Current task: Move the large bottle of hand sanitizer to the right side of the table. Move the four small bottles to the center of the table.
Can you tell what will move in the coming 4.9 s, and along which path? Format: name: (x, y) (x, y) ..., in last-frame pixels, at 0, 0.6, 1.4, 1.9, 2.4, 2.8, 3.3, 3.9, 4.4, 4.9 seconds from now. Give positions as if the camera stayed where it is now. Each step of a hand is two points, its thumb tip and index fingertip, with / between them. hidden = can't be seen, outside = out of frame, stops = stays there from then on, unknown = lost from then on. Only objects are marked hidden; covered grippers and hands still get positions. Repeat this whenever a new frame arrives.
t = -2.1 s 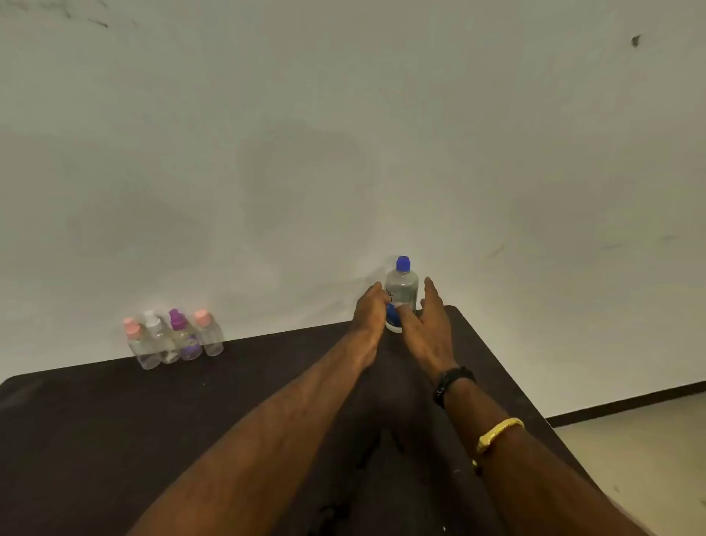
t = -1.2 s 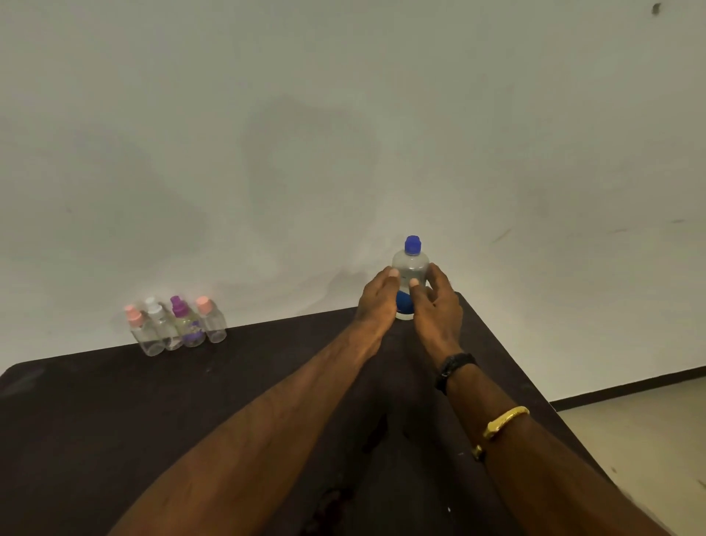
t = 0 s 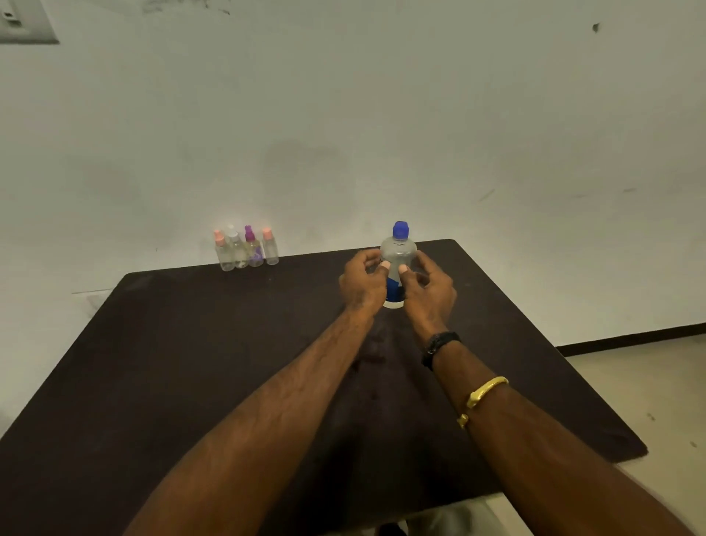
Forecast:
large clear bottle with blue label: (397, 267) (397, 293) (398, 298) stops
blue bottle cap: (400, 230) (400, 259) stops
left hand: (384, 262)/(378, 252) (383, 290)/(379, 280) (383, 289)/(371, 278) (340, 252)/(340, 244) (284, 246)/(283, 240) (230, 257)/(228, 248) (210, 262)/(200, 257) (230, 270)/(200, 263) (240, 264)/(204, 258) (240, 258)/(221, 249)
right hand: (403, 265)/(421, 250) (406, 294)/(421, 277) (405, 293)/(424, 275) (379, 258)/(391, 234) (323, 249)/(335, 223) (267, 257)/(281, 232) (233, 263)/(252, 239) (236, 263)/(260, 238) (252, 264)/(279, 242) (246, 258)/(259, 245)

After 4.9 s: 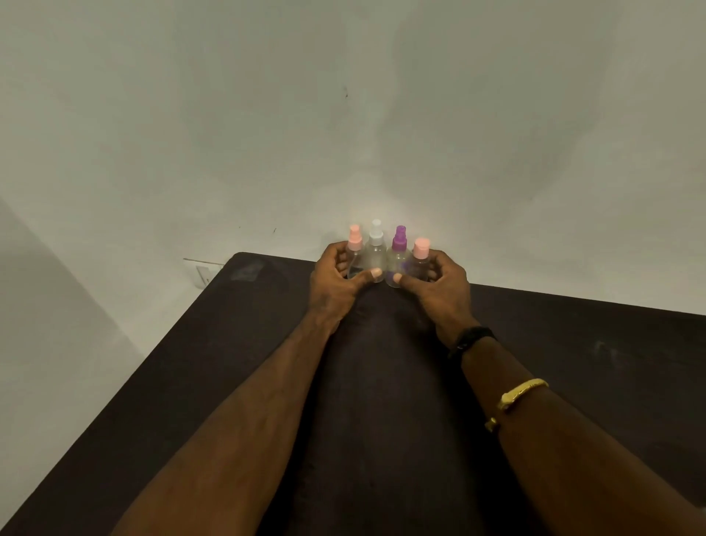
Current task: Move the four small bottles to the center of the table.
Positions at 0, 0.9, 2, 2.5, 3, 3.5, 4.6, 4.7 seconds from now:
small clear bottle with flat pink cap: (419, 264) (431, 308) (524, 502) (549, 530) (555, 530) outside outside outside
flat pink cap: (421, 246) (434, 290) (525, 465) (549, 490) (555, 486) (562, 492) (584, 531) (584, 531)
small spray bottle with purple top: (398, 257) (405, 301) (488, 504) outside outside outside stops
small spray bottle with white top: (375, 254) (379, 294) (437, 476) (456, 508) (439, 505) stops
small spray bottle with pink top: (354, 253) (353, 300) (397, 483) (414, 513) (398, 521) outside outside outside
left hand: (383, 273)/(356, 249) (382, 311)/(368, 290) (439, 498)/(416, 454) outside/(424, 476) outside/(417, 496) outside/(391, 491) outside outside
right hand: (391, 275)/(412, 255) (402, 318)/(408, 295) (476, 505)/(482, 453) (490, 529)/(501, 474) (506, 527)/(527, 469) outside/(539, 471) outside outside

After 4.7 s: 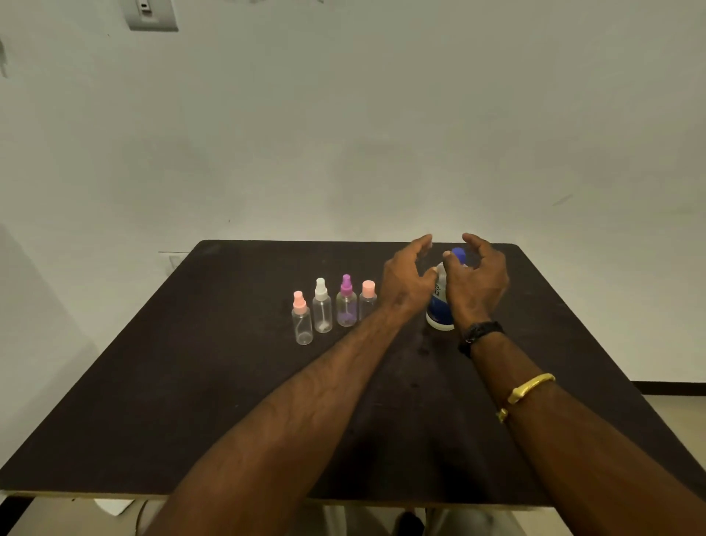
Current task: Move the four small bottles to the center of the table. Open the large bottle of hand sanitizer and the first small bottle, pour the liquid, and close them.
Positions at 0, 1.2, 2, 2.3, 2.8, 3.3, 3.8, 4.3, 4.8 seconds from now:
blue bottle cap: (459, 255) (464, 283) (455, 342) (456, 342) (453, 347) (453, 347) (453, 347) hidden hidden
small clear bottle with flat pink cap: (367, 302) (367, 302) (367, 302) (367, 302) (367, 302) (369, 305) (398, 320) (407, 336) (404, 337)
flat pink cap: (368, 287) (368, 287) (368, 287) (368, 287) (368, 287) (372, 289) (405, 301) (410, 316) (407, 317)
left hand: (435, 270)/(425, 236) (439, 297)/(434, 269) (443, 351)/(435, 317) (431, 335)/(425, 311) (363, 312)/(359, 294) (355, 316)/(351, 299) (403, 334)/(389, 306) (404, 340)/(398, 322) (397, 339)/(397, 321)
right hand: (449, 251)/(466, 237) (456, 288)/(471, 276) (451, 344)/(459, 338) (443, 338)/(456, 323) (375, 306)/(388, 277) (369, 291)/(372, 280) (400, 309)/(406, 293) (400, 316)/(413, 307) (400, 319)/(410, 298)

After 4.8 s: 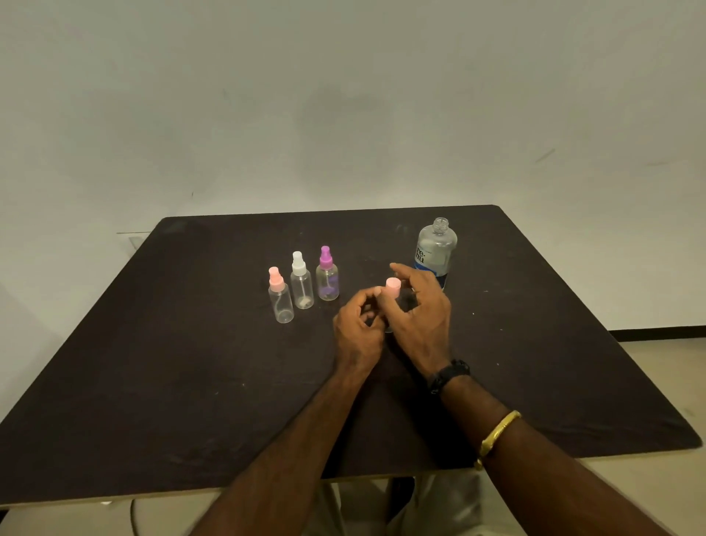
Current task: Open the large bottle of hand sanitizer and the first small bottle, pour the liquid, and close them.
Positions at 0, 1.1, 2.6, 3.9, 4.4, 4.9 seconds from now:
flat pink cap: (393, 286) (393, 285) (411, 311) stops
left hand: (383, 309)/(382, 291) (383, 312)/(384, 289) (397, 320)/(386, 290) (396, 312)/(383, 284) stops
right hand: (385, 289)/(394, 266) (385, 287)/(402, 263) (407, 310)/(413, 298) (415, 260)/(456, 240) (413, 271)/(440, 235) (432, 278)/(438, 239)

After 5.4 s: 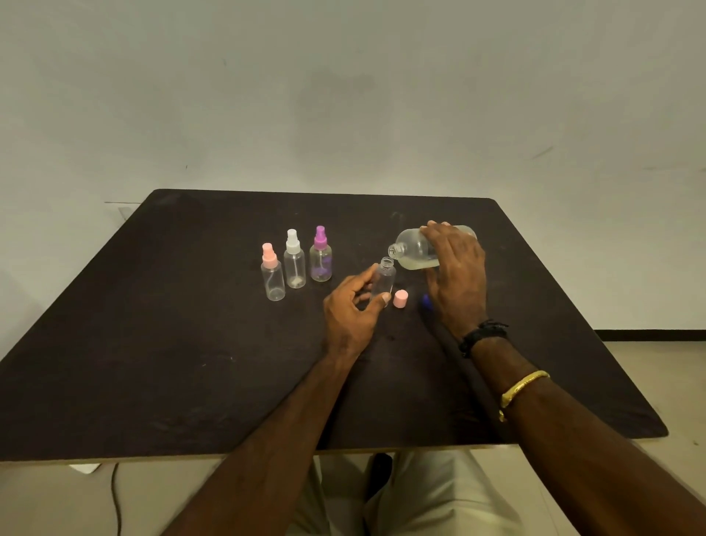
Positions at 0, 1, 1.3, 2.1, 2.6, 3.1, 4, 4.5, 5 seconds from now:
right hand: (430, 263)/(430, 228) (440, 262)/(433, 224) (441, 263)/(434, 224) (441, 263)/(436, 223) (443, 262)/(436, 222) (444, 262)/(436, 222) (439, 267)/(432, 225) (412, 263)/(438, 222) (404, 257)/(434, 225)

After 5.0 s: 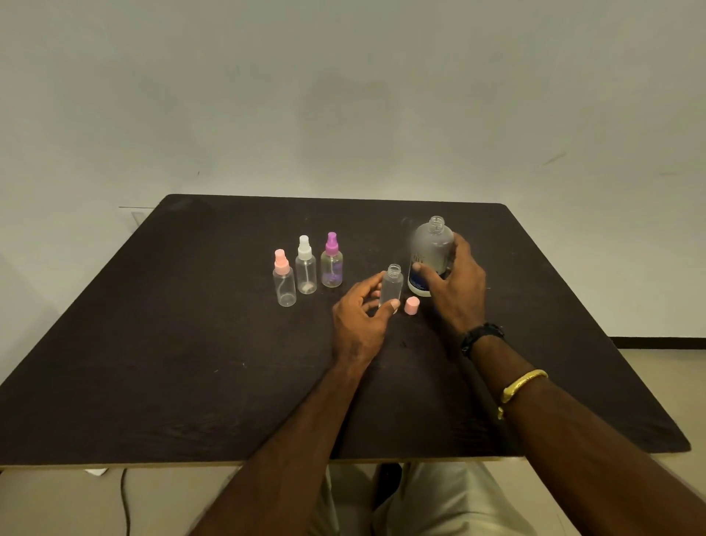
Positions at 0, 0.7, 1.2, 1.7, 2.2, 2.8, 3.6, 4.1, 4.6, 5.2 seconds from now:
small clear bottle with flat pink cap: (392, 286) (388, 287) (388, 287) (388, 286) (387, 288) (385, 287) (384, 286) (381, 286) (369, 269) (360, 260)
flat pink cap: (411, 305) (411, 305) (412, 299) (394, 263) (392, 264) (391, 263) (389, 264) (384, 264) (375, 248) (362, 240)
left hand: (395, 301)/(383, 270) (392, 300)/(380, 270) (391, 300)/(378, 270) (392, 301)/(380, 273) (388, 300)/(379, 273) (386, 299)/(379, 272) (386, 299)/(377, 271) (383, 298)/(375, 272) (362, 286)/(347, 263) (346, 287)/(333, 267)
right hand: (416, 264)/(446, 232) (414, 277)/(428, 270) (404, 294)/(409, 288) (395, 258)/(396, 248) (380, 266)/(397, 251) (388, 267)/(388, 251) (383, 264)/(389, 248) (383, 264)/(384, 253) (370, 250)/(376, 236) (359, 237)/(367, 228)

